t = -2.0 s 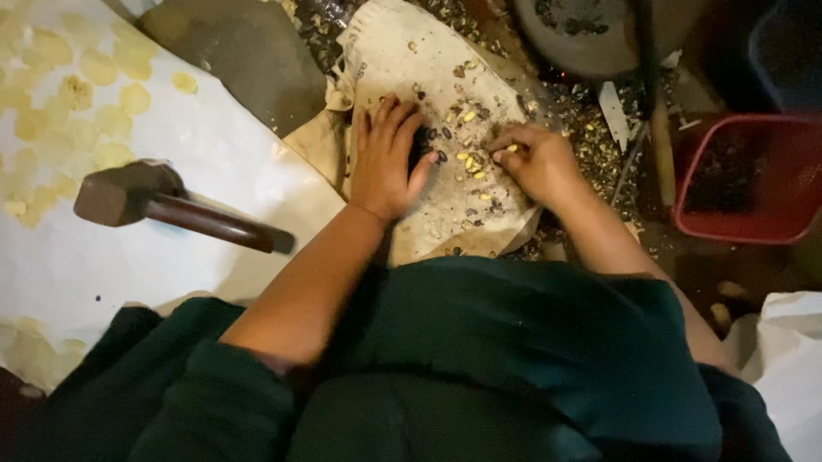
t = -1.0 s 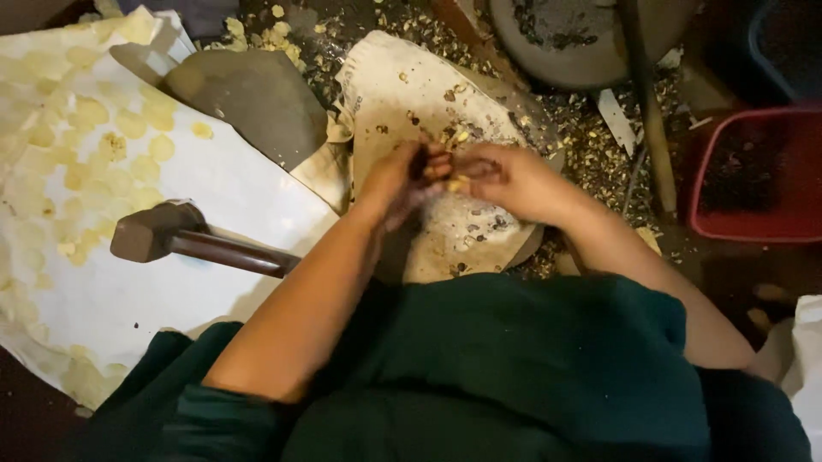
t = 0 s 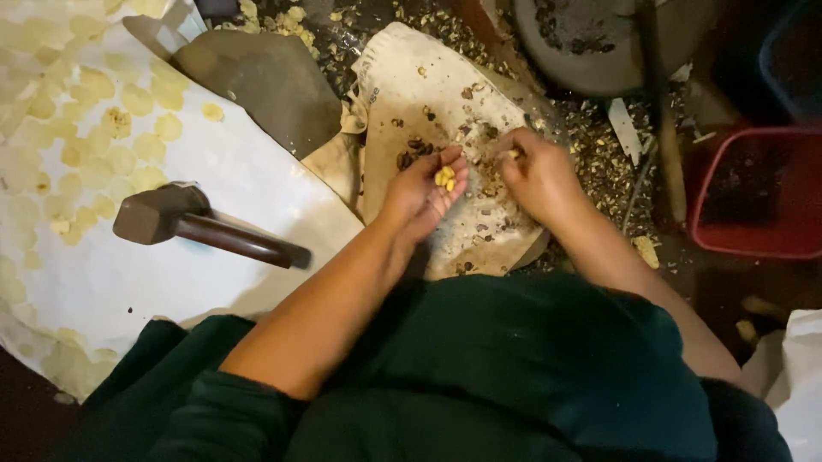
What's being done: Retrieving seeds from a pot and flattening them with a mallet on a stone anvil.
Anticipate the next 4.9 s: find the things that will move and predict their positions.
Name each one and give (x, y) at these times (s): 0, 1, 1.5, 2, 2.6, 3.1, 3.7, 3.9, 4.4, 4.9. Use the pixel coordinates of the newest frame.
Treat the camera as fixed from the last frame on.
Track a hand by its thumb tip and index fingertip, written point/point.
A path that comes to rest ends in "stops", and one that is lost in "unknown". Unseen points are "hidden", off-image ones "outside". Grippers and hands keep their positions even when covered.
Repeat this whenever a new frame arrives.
dark brown mallet: (190, 223) (211, 207) (118, 153) (169, 153) (159, 184) (169, 197) (144, 200) outside (104, 189) (111, 183)
left hand: (436, 155)/(457, 151) (187, 211)/(180, 201) (200, 193)/(195, 185) (176, 206)/(157, 194) (173, 211)/(161, 209) (176, 208)/(172, 203) (151, 222)/(143, 216) (154, 209)/(148, 210) (152, 222)/(146, 215) (133, 230)/(125, 228)
right hand: (507, 158)/(503, 147) (257, 213)/(270, 188) (198, 154)/(219, 138) (222, 156)/(250, 136) (224, 179)/(221, 139) (234, 189)/(242, 163) (204, 191)/(219, 167) (72, 184)/(100, 163) (169, 186)/(199, 163) (185, 189)/(212, 166)

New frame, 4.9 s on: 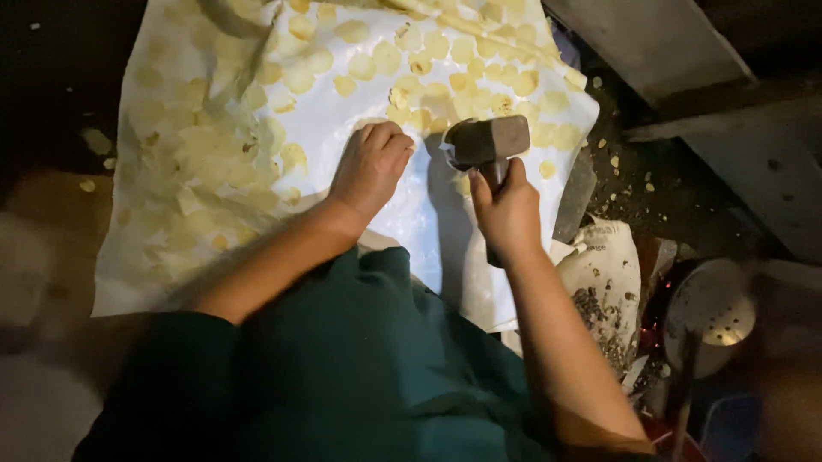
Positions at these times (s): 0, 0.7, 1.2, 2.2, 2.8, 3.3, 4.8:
dark brown mallet: (489, 154) (445, 162) (444, 160) (435, 161) (454, 109) (406, 132) (503, 228)
left hand: (410, 153)/(410, 147) (385, 154)/(385, 143) (383, 153)/(381, 144) (352, 164)/(351, 140) (362, 147)/(363, 109) (334, 129)/(335, 96) (227, 256)/(235, 237)
right hand: (469, 179)/(490, 185) (438, 183)/(465, 167) (439, 176)/(462, 165) (433, 182)/(455, 165) (445, 141)/(456, 138) (403, 155)/(422, 154) (449, 290)/(467, 278)

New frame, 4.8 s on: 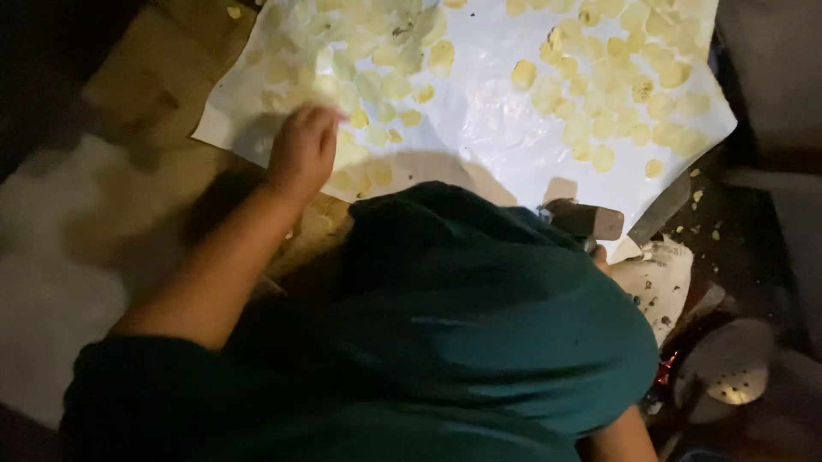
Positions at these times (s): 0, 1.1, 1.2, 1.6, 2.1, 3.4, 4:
dark brown mallet: (588, 226) (587, 231) (604, 231) (593, 245) (647, 108) (636, 14) (635, 226)
left hand: (333, 136)/(349, 121) (357, 232)/(357, 227) (354, 231)/(356, 228) (314, 182)/(323, 177) (526, 46)/(536, 34) (509, 43)/(522, 24) (543, 65)/outside
right hand: (507, 262)/(526, 260) (505, 268)/(521, 260) (513, 268)/(529, 260) (561, 250)/(581, 243) (587, 151)/(600, 160) (569, 63)/(600, 63) (568, 232)/(587, 231)

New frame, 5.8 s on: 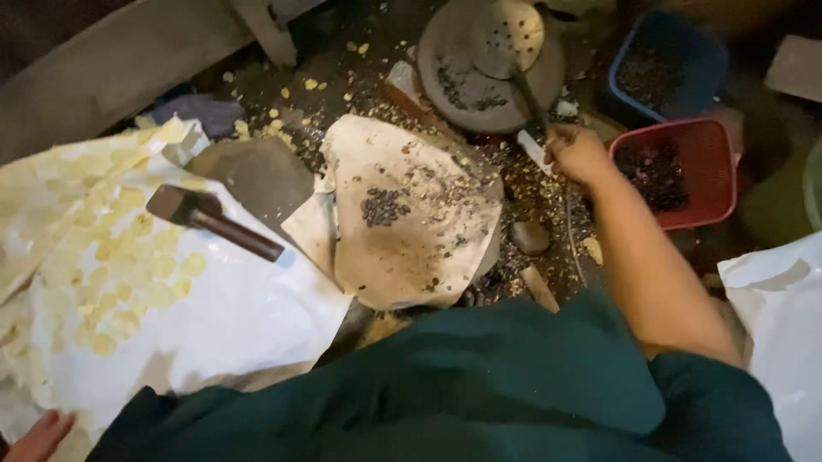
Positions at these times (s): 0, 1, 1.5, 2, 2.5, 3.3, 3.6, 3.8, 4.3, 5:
round grey hand stone: (529, 236) (529, 236) (529, 236) (529, 236) (521, 225) (510, 211) (511, 182) (456, 186) (438, 174) (431, 175)
bunch of dark roasted seeds: (383, 208) (383, 208) (383, 208) (383, 208) (383, 208) (410, 205) (392, 199) (397, 195) (411, 184) (415, 180)
right hand: (548, 147)/(559, 150) (547, 151)/(549, 119) (537, 160)/(536, 138) (536, 157)/(537, 131) (447, 174)/(431, 159) (532, 241)/(519, 206) (529, 206)/(531, 171) (484, 213)/(473, 180) (471, 195)/(472, 162) (466, 193)/(470, 164)

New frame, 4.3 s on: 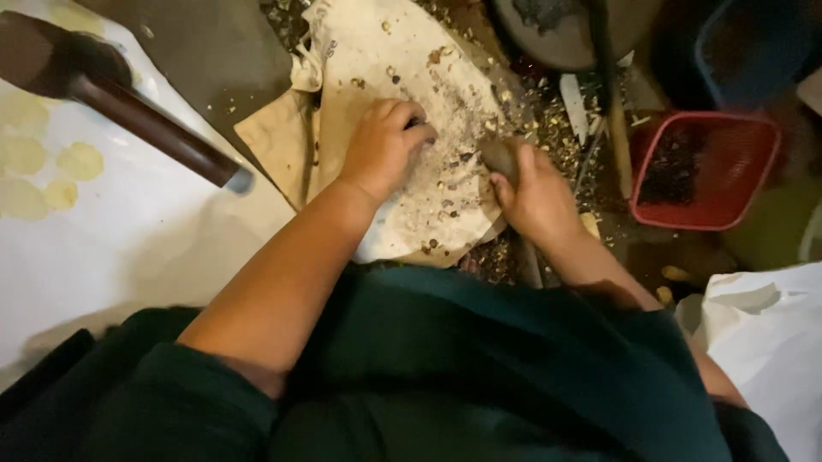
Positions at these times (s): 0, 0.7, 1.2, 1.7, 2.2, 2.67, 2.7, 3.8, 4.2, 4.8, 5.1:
round grey hand stone: (502, 159) (492, 154) (482, 132) (464, 121) (458, 133) (451, 128) (452, 128) (476, 107) (462, 147) (471, 101) (444, 128)
left hand: (423, 142)/(433, 132) (419, 133)/(432, 113) (429, 127)/(433, 107) (428, 135)/(431, 112) (426, 123)/(427, 107) (419, 126)/(430, 107) (418, 126)/(429, 107) (409, 120)/(416, 96) (423, 122)/(422, 105) (408, 122)/(415, 101) (413, 120)/(419, 112)
right hand: (493, 175)/(512, 131) (487, 169)/(507, 131) (477, 144)/(496, 106) (461, 144)/(472, 98) (459, 153)/(468, 117) (456, 156)/(453, 112) (460, 149)/(463, 104) (473, 123)/(499, 81) (465, 160)/(479, 124) (469, 116)/(490, 76) (453, 153)/(455, 112)

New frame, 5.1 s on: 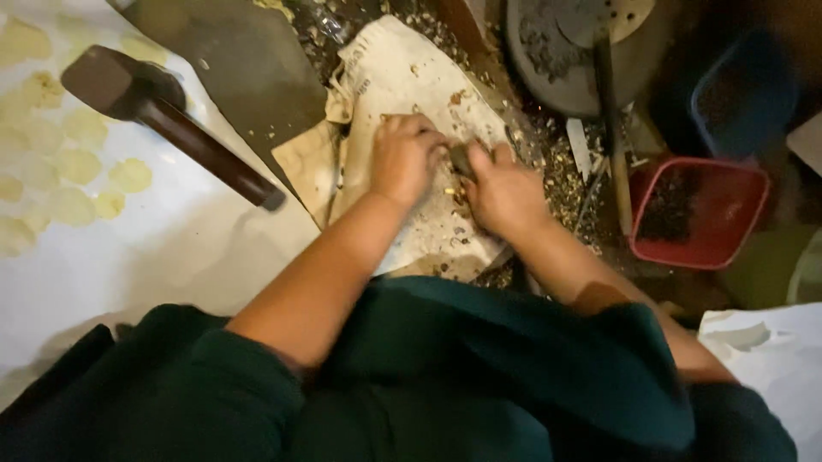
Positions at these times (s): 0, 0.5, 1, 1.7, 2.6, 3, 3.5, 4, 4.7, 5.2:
round grey hand stone: (465, 160) (495, 137) (488, 173) (481, 147) (492, 135) (493, 152) (487, 139) (478, 136) (458, 142) (475, 147)
left hand: (435, 152)/(441, 145) (434, 154)/(442, 134) (456, 155)/(457, 144) (436, 148)/(442, 137) (428, 149)/(437, 137) (451, 148)/(454, 140) (421, 154)/(431, 136) (440, 154)/(442, 135) (421, 151)/(425, 138) (428, 159)/(437, 132)
right hand: (471, 183)/(474, 146) (486, 158)/(505, 121) (486, 190)/(494, 153) (482, 164)/(497, 130) (489, 152)/(508, 116) (489, 169)/(511, 139) (486, 151)/(511, 114) (476, 157)/(489, 119) (460, 165)/(476, 129) (479, 164)/(499, 129)

